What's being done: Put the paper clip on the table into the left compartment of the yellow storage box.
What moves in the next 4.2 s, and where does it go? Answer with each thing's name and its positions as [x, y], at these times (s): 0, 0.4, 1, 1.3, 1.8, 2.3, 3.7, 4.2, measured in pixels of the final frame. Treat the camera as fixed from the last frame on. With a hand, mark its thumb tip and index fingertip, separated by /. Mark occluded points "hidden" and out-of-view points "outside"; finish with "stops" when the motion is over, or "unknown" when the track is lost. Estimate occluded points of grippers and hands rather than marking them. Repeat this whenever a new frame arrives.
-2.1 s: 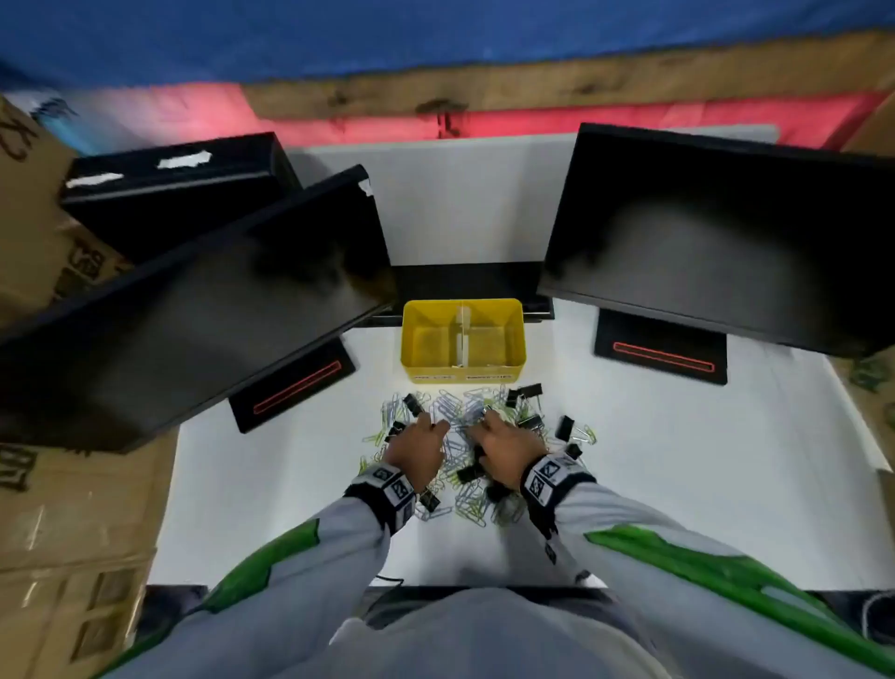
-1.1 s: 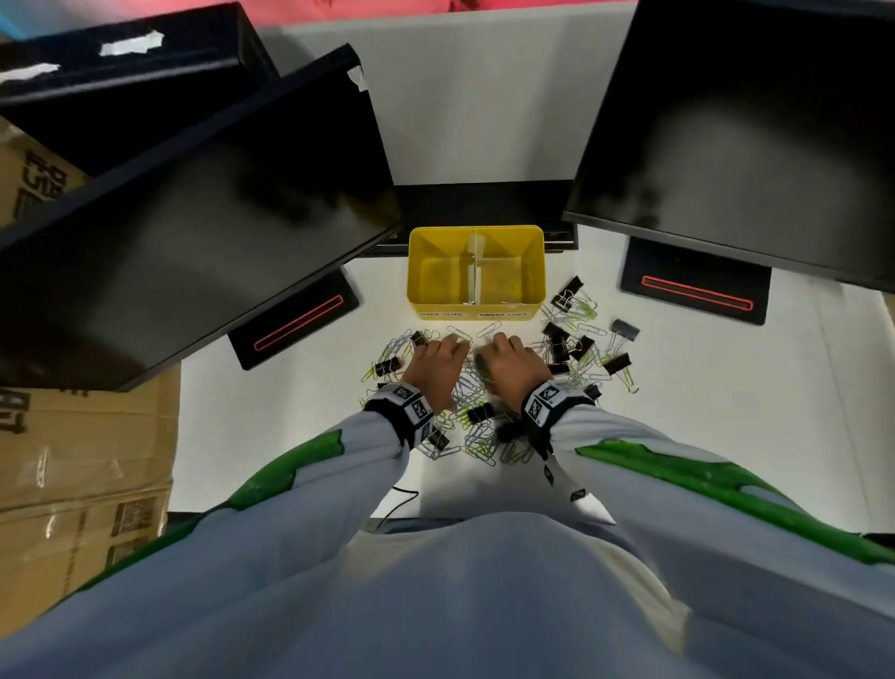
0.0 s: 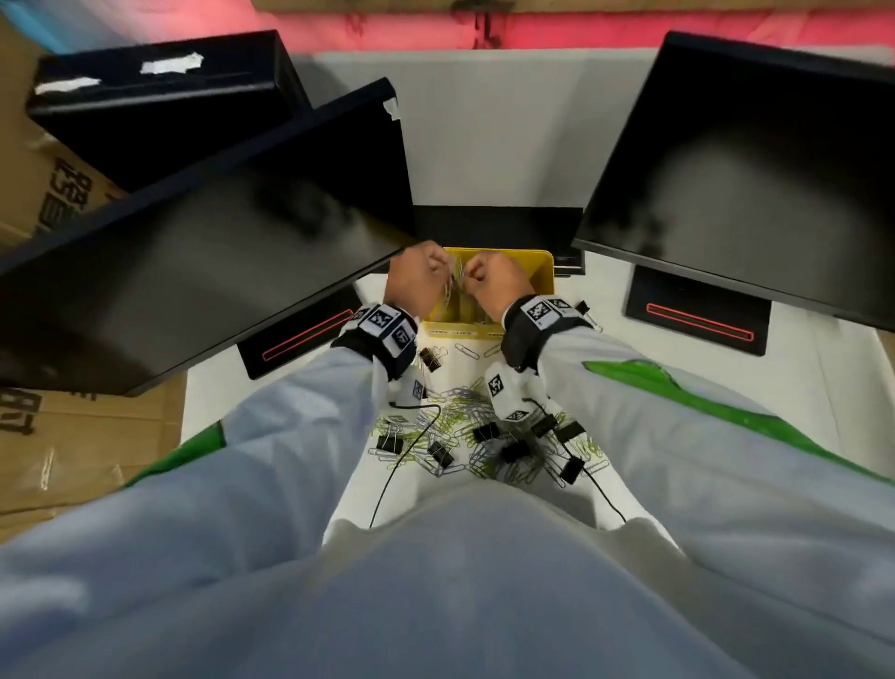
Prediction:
bunch of paper clips: hidden hidden [461, 394] [453, 372] [453, 279] hidden hidden hidden
bunch of paper clips: hidden hidden [496, 390] [508, 387] [473, 276] hidden hidden hidden
left hand: [441, 267]/[453, 265] [456, 399]/[457, 385] [456, 397]/[455, 392] [454, 372]/[453, 366] [450, 269]/[453, 259] [408, 394]/[395, 374] [433, 300]/[426, 304] [431, 325]/[430, 325]
right hand: [460, 277]/[463, 277] [497, 383]/[491, 358] [520, 406]/[501, 384] [517, 380]/[511, 384] [477, 266]/[469, 270] [452, 383]/[429, 363] [471, 295]/[466, 296] [475, 316]/[464, 311]

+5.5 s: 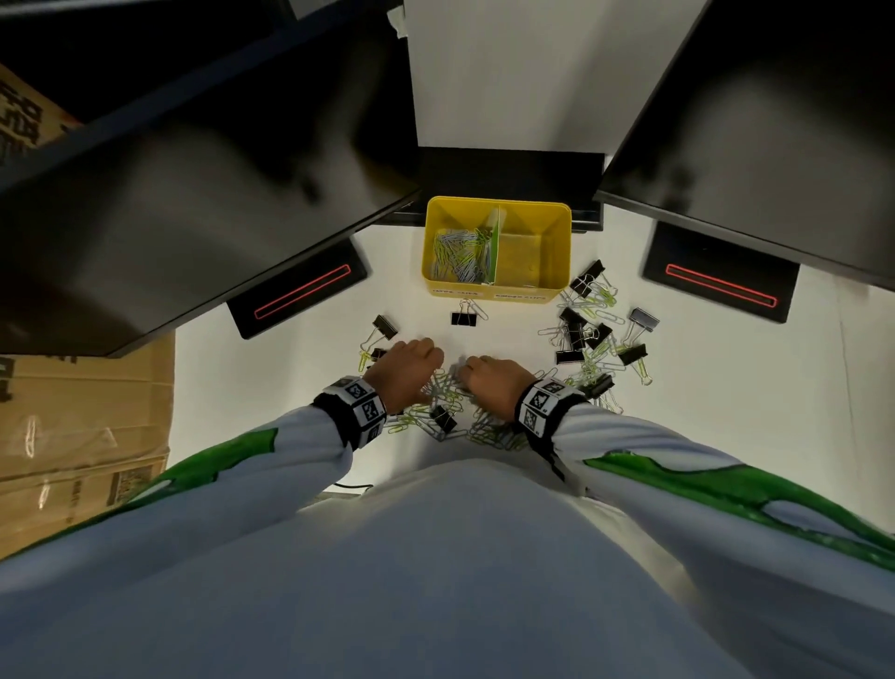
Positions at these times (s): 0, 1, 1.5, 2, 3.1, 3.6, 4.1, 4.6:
black binder clip: [443, 419] [443, 419] [443, 419] [443, 419] [443, 419] [443, 419] [443, 419] [458, 372]
black binder clip: [498, 406] [498, 406] [498, 406] [498, 406] [498, 406] [498, 406] [495, 404] [519, 331]
black binder clip: [463, 318] [463, 318] [472, 319] [409, 323] stops
bunch of paper clips: [436, 381] [457, 231] hidden hidden hidden hidden hidden hidden
bunch of paper clips: [460, 375] [476, 221] hidden hidden hidden hidden hidden hidden
bunch of paper clips: hidden hidden hidden [528, 366] [456, 232] hidden hidden hidden
bunch of paper clips: hidden hidden hidden hidden [457, 341] [463, 234] hidden hidden
left hand: [429, 400]/[433, 364] [456, 229]/[456, 220] [464, 316]/[479, 297] [472, 359]/[475, 314] [460, 336]/[466, 340] [450, 246]/[464, 230] [456, 413]/[446, 407] [453, 363]/[449, 368]
right hand: [477, 389]/[462, 363] [479, 215]/[478, 210] [532, 338]/[524, 324] [539, 367]/[534, 354] [460, 241]/[462, 239] [507, 380]/[507, 363] [503, 390]/[500, 393] [536, 352]/[536, 341]

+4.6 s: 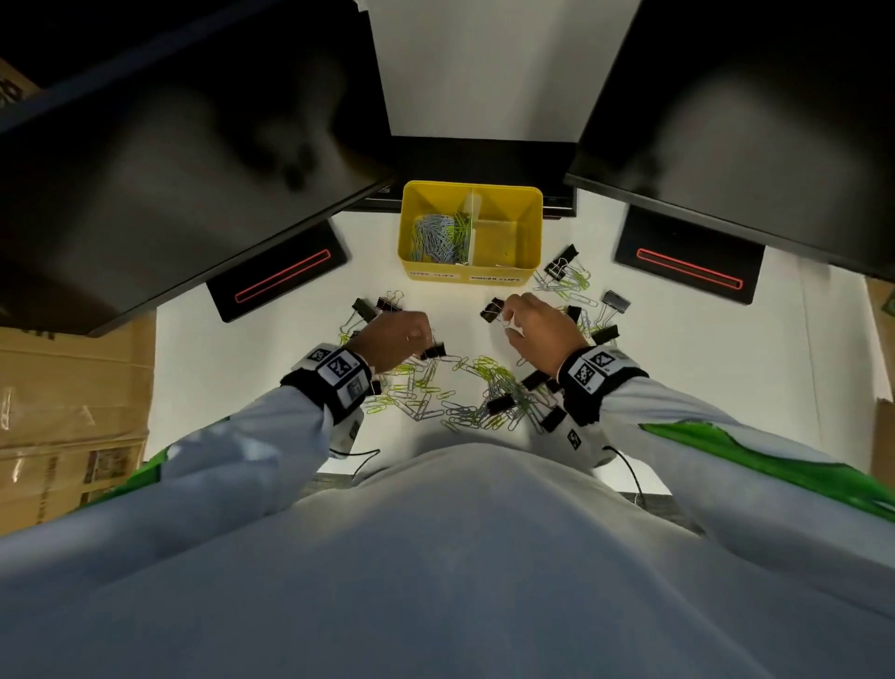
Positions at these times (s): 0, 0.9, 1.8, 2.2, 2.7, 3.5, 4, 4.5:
black binder clip: [434, 351] [423, 323] stops
black binder clip: [367, 390] [367, 390] [367, 390] [367, 390] [367, 390] [322, 353] [299, 337] [299, 336]
black binder clip: hidden hidden hidden hidden hidden [414, 334] [423, 297] [422, 295]
left hand: [428, 340]/[424, 345] [415, 394]/[416, 366] [420, 267]/[418, 272] [409, 263]/[400, 257] [352, 364]/[348, 356] [307, 350]/[311, 353] [287, 340]/[288, 338] [327, 385]/[340, 354]
right hand: [509, 330]/[509, 320] [493, 357]/[487, 358] [466, 308]/[461, 302] [445, 403]/[422, 364] [373, 404]/[353, 378] [431, 314]/[413, 319] [433, 298]/[422, 293] [371, 360]/[357, 346]

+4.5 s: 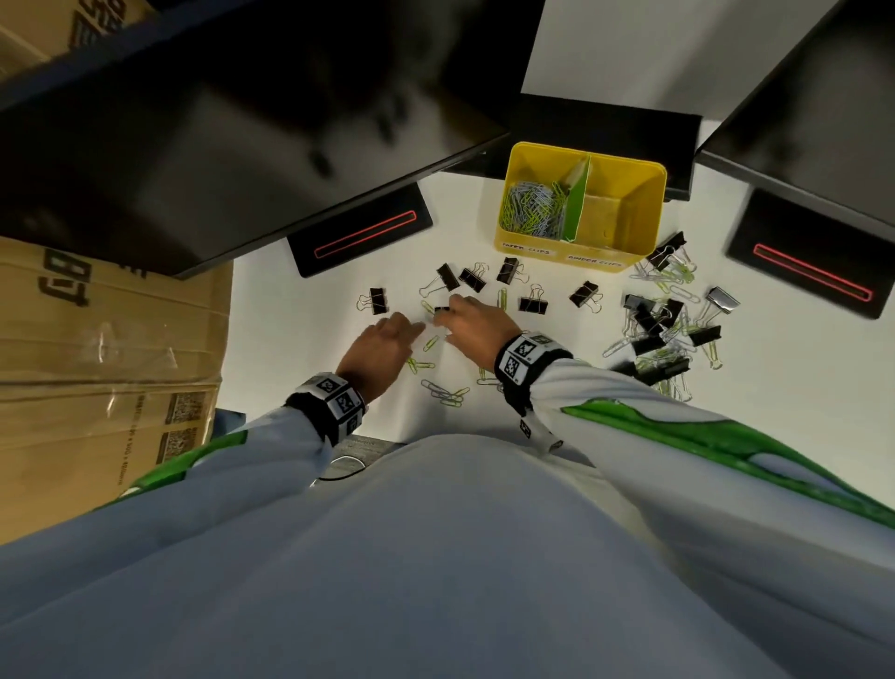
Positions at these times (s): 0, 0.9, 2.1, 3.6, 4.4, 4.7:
bunch of paper clips: hidden hidden hidden hidden [487, 341] [542, 206]
bunch of paper clips: hidden hidden hidden hidden [566, 354] [577, 244]
left hand: [403, 354]/[420, 323] [457, 361]/[468, 330] [488, 351]/[497, 339] [459, 370]/[439, 344] [477, 344]/[485, 340] [536, 223]/[541, 210]
right hand: [454, 334]/[439, 318] [512, 335]/[512, 315] [544, 352]/[534, 345] [509, 375]/[522, 327] [572, 358]/[574, 354] [580, 258]/[581, 256]

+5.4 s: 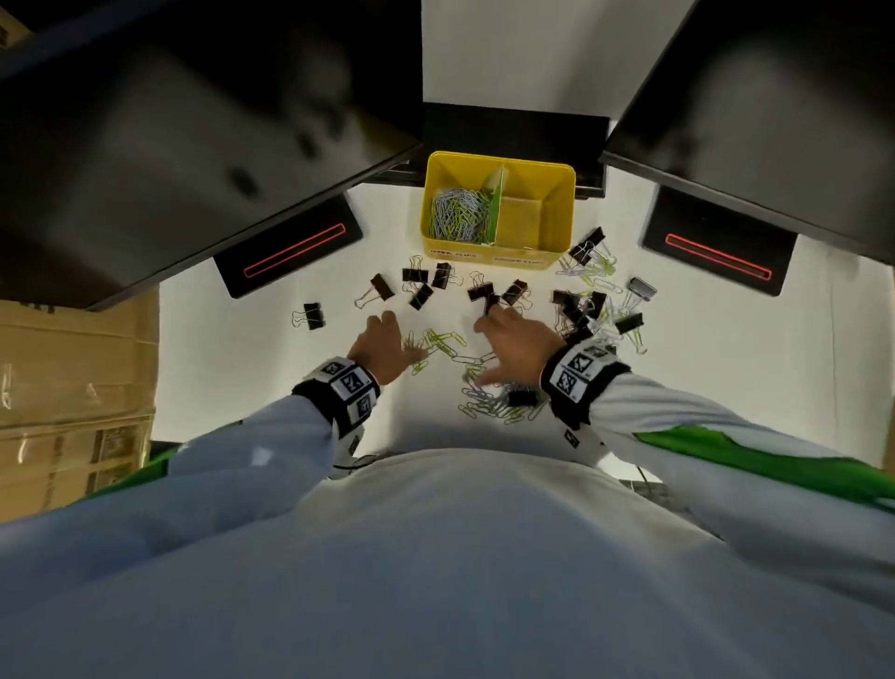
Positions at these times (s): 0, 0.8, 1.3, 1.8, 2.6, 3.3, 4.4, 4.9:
bunch of paper clips: hidden [485, 348] [473, 167] hidden hidden hidden hidden hidden
bunch of paper clips: hidden [441, 346] [440, 365] [462, 193] hidden hidden hidden hidden
bunch of paper clips: hidden hidden hidden hidden hidden [461, 340] [455, 201] hidden
left hand: [427, 349]/[390, 328] [437, 351]/[435, 343] [433, 355]/[436, 353] [463, 198]/[461, 187] [429, 375]/[424, 365] [458, 340]/[452, 329] [442, 194]/[447, 196] [468, 396]/[481, 342]
right hand: [477, 380]/[482, 328] [492, 354]/[490, 353] [465, 175]/[472, 166] [497, 283]/[495, 275] [496, 362]/[486, 353] [481, 355]/[481, 355] [488, 195]/[484, 185] [534, 405]/[523, 368]

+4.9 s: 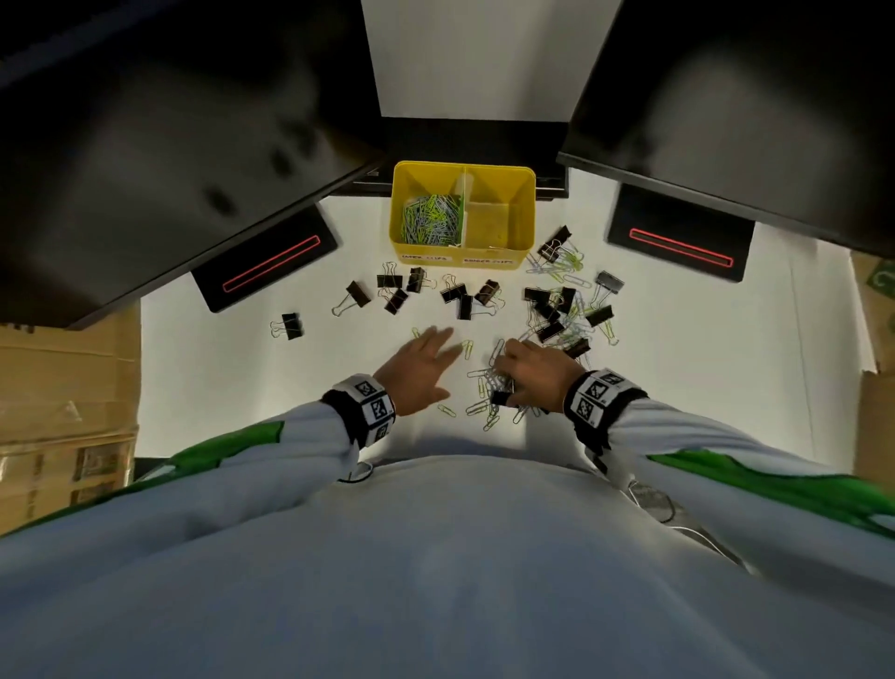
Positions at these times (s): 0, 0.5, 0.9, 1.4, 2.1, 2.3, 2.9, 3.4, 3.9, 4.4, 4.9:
black binder clip: [501, 396] [507, 399] [492, 323] stops
bunch of paper clips: hidden hidden hidden [504, 372] [480, 304] [441, 225] hidden hidden hidden hidden hidden
bunch of paper clips: hidden hidden hidden [477, 379] [448, 355] [424, 303] [422, 205] hidden hidden hidden hidden
bunch of paper clips: hidden hidden hidden hidden hidden hidden hidden hidden [492, 382] [492, 320] [451, 201]
left hand: [446, 395]/[457, 342] [439, 391]/[431, 329] [461, 419]/[465, 355] [466, 389]/[468, 365] [447, 358]/[441, 357] [425, 312]/[417, 310] [422, 209]/[416, 198] [451, 395]/[433, 362] [447, 360]/[454, 351] [447, 318]/[448, 313] [402, 202]/[414, 195]
right hand: [510, 400]/[499, 365] [511, 413]/[508, 387] [501, 334]/[491, 306] [505, 394]/[513, 354] [484, 312]/[486, 311] [443, 223]/[440, 226] [494, 329]/[494, 329] [505, 400]/[495, 360] [520, 389]/[502, 366] [495, 325]/[494, 325] [448, 209]/[452, 188]

